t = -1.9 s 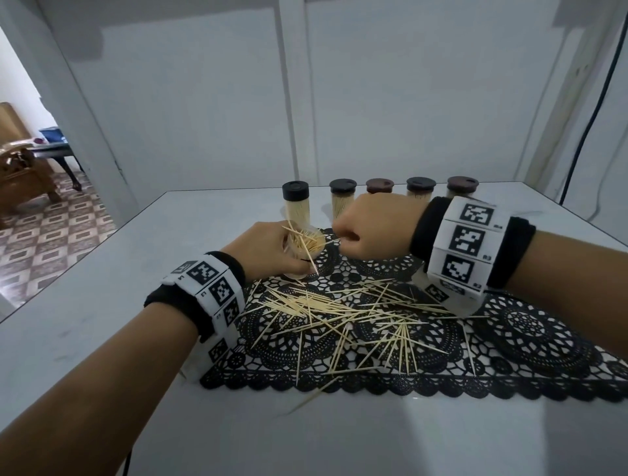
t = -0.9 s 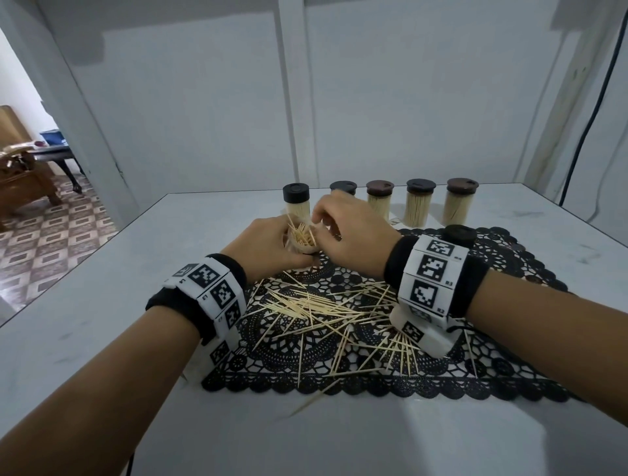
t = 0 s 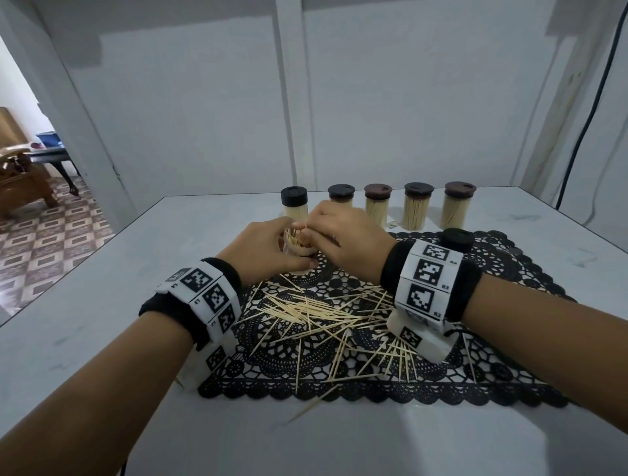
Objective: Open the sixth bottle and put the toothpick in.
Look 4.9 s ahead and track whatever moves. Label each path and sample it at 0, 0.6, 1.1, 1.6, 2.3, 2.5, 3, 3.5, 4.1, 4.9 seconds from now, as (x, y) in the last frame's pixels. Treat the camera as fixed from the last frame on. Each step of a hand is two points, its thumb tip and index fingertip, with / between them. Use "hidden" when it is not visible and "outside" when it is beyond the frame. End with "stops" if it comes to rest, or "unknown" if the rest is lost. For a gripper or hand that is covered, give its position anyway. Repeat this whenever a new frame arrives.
open clear toothpick bottle: (299, 245) (294, 242) (299, 242) (295, 237) (284, 217) stops
bunch of toothpicks: (300, 311) (300, 311) (300, 311) (300, 311) (300, 311) (303, 312) (299, 325) (298, 328) (293, 334) (288, 337)
left hand: (318, 262)/(307, 236) (316, 257)/(312, 236) (320, 261)/(313, 234) (311, 252)/(311, 225) (304, 230)/(282, 207) stops
right hand: (300, 228)/(292, 222) (305, 233)/(283, 217) (300, 223)/(295, 216) (307, 236)/(291, 228) (268, 299)/(298, 281) (273, 301)/(278, 293) (300, 304)/(285, 296) (305, 345)/(316, 318) (303, 326)/(278, 298) (292, 322)/(293, 319)

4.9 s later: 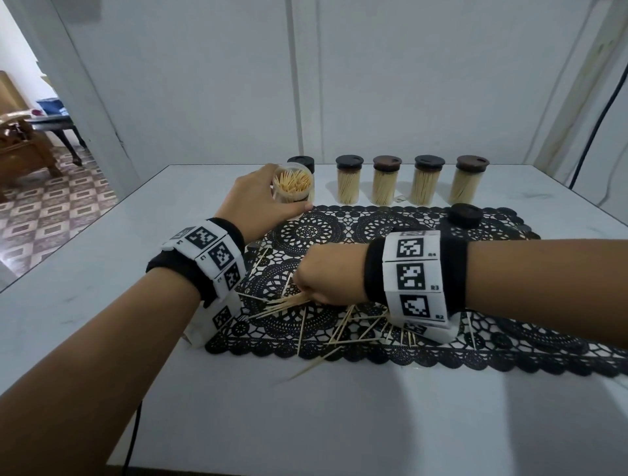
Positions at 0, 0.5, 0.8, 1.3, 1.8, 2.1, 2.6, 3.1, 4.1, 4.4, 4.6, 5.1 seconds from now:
open clear toothpick bottle: (291, 184) (292, 184) (293, 187) (304, 214) (305, 218) (304, 221) (307, 217) (308, 219) (309, 214) (304, 207) (304, 207) (300, 211)
bunch of toothpicks: (292, 300) (294, 300) (303, 284) (322, 132) (304, 185) (307, 206) (306, 202) (303, 206) (308, 193) (300, 190) (300, 191) hidden
left hand: (311, 201)/(292, 176) (312, 202)/(292, 177) (312, 204)/(293, 177) (321, 229)/(308, 204) (322, 230)/(314, 207) (324, 234)/(317, 212) (325, 230)/(319, 204) (326, 233)/(316, 211) (329, 230)/(319, 205) (326, 220)/(318, 201) (320, 216)/(315, 204) (309, 222)/(306, 210)
right hand: (297, 287)/(297, 285) (297, 299)/(297, 289) (306, 284)/(317, 284) (316, 137)/(319, 143) (293, 190)/(290, 190) (299, 192)/(299, 189) (303, 177)/(306, 194) (305, 195)/(304, 198) (308, 178)/(300, 164) (310, 196)/(295, 183) (314, 199)/(294, 172) (298, 201)/(288, 195)

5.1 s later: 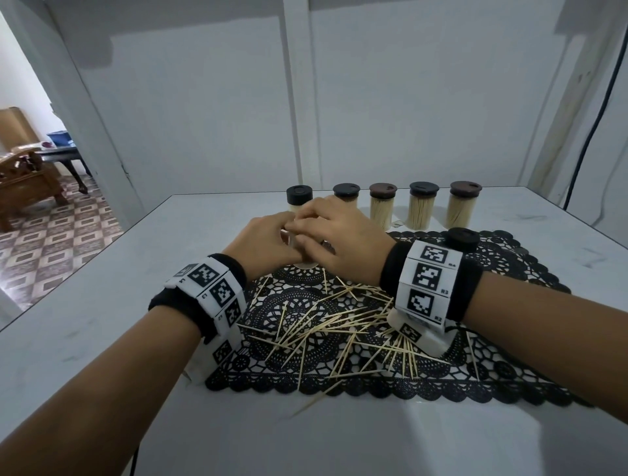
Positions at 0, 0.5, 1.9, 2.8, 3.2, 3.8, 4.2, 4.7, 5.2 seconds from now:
open clear toothpick bottle: (298, 241) (306, 240) (300, 226) (300, 227) (299, 228) (299, 229) (305, 239) (307, 242) (305, 248)
bunch of toothpicks: (403, 353) (403, 353) (399, 340) (394, 333) (388, 339) (371, 329) (350, 215) (309, 196) (296, 233)
left hand: (307, 252)/(305, 241) (327, 255)/(320, 230) (318, 247)/(304, 215) (320, 249)/(304, 217) (318, 248)/(303, 215) (318, 247)/(304, 214) (323, 256)/(310, 222) (325, 254)/(314, 231) (323, 260)/(317, 238)
right hand: (296, 234)/(287, 227) (307, 215)/(302, 215) (384, 322)/(366, 309) (390, 339)/(370, 307) (389, 329)/(384, 326) (392, 329)/(389, 330) (345, 221)/(357, 232) (306, 202)/(309, 209) (298, 227)/(301, 232)

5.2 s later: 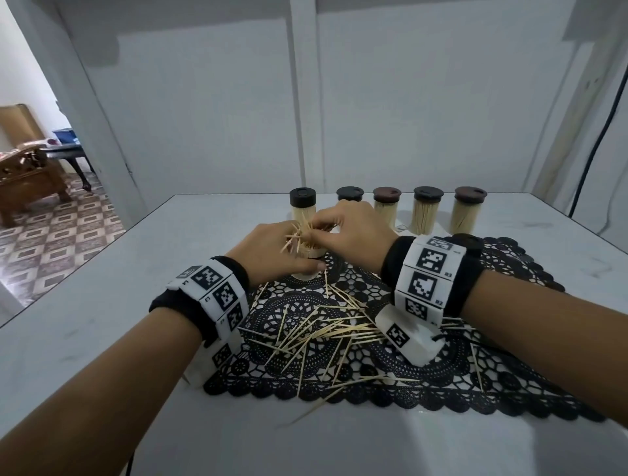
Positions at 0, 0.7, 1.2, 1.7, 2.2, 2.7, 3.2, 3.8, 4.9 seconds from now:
open clear toothpick bottle: (307, 251) (307, 241) (302, 240) (300, 237) (300, 228) (297, 222) (290, 218) (296, 221) (300, 224)
left hand: (325, 263)/(320, 242) (322, 256)/(314, 238) (306, 250)/(307, 240) (319, 250)/(316, 227) (319, 247)/(309, 218) (315, 236)/(302, 214) (309, 232)/(290, 213) (305, 238)/(304, 212) (316, 245)/(302, 212)
right hand: (301, 230)/(304, 235) (300, 226)/(294, 210) (284, 247)/(283, 229) (299, 219)/(296, 225) (313, 209)/(313, 208) (315, 208)/(308, 190) (317, 216)/(315, 218) (305, 217)/(295, 210) (339, 194)/(337, 202)

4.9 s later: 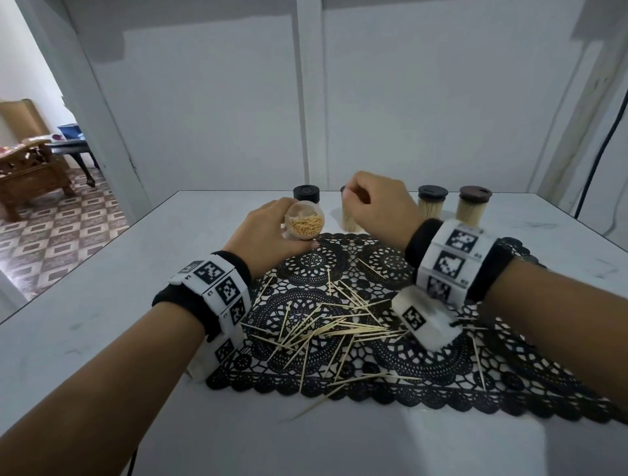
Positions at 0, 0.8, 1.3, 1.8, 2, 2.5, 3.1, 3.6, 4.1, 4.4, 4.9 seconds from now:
open clear toothpick bottle: (304, 222) (305, 223) (304, 223) (304, 223) (305, 223) (305, 226) (312, 250) (312, 252) (311, 251) (313, 250) (311, 240)
bunch of toothpicks: (355, 320) (350, 316) (339, 324) (332, 325) (333, 325) (344, 260) (319, 207) (312, 223) (308, 229) (309, 235) (308, 224)
left hand: (320, 242)/(306, 209) (321, 246)/(307, 214) (321, 246)/(307, 212) (320, 246)/(307, 215) (320, 247)/(305, 214) (322, 249)/(308, 216) (327, 262)/(317, 231) (329, 265)/(323, 240) (330, 263)/(321, 238) (332, 263)/(322, 238) (333, 255)/(320, 236)
right hand: (343, 191)/(342, 200) (350, 290)/(336, 283) (341, 340)/(343, 319) (339, 318)/(343, 317) (343, 322)/(358, 321) (348, 281)/(356, 281) (315, 213)/(315, 217) (310, 228)/(299, 201) (311, 212)/(305, 222) (318, 199)/(310, 206) (317, 208)/(317, 222)

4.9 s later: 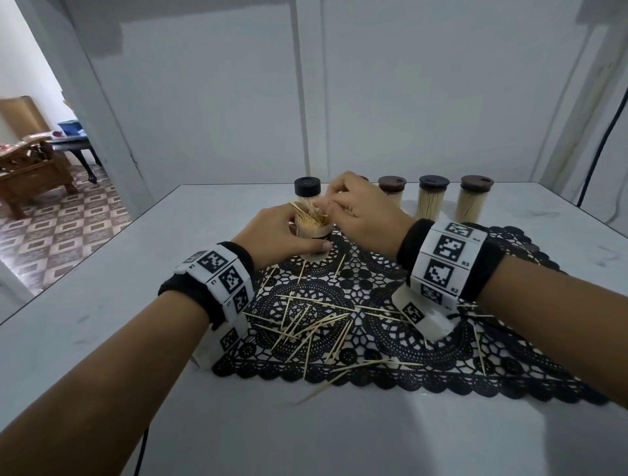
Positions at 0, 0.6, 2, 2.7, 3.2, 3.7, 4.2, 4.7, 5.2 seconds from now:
open clear toothpick bottle: (313, 231) (311, 231) (313, 227) (307, 215) (307, 217) (309, 218) (309, 225) (311, 227) (314, 228)
small bunch of toothpicks: hidden hidden (381, 313) (381, 313) (371, 311) (356, 270) (309, 214) hidden hidden
left hand: (334, 245)/(322, 226) (329, 254)/(313, 246) (330, 245)/(325, 219) (323, 235)/(306, 206) (324, 236)/(308, 208) (324, 238)/(311, 209) (328, 238)/(321, 211) (331, 239)/(321, 218) (331, 244)/(318, 213)
right hand: (318, 198)/(319, 212) (294, 222)/(306, 219) (313, 207)/(310, 208) (337, 262)/(343, 264) (372, 315)/(367, 311) (353, 277)/(359, 277) (310, 197)/(303, 192) (335, 230)/(324, 227) (352, 199)/(341, 198)

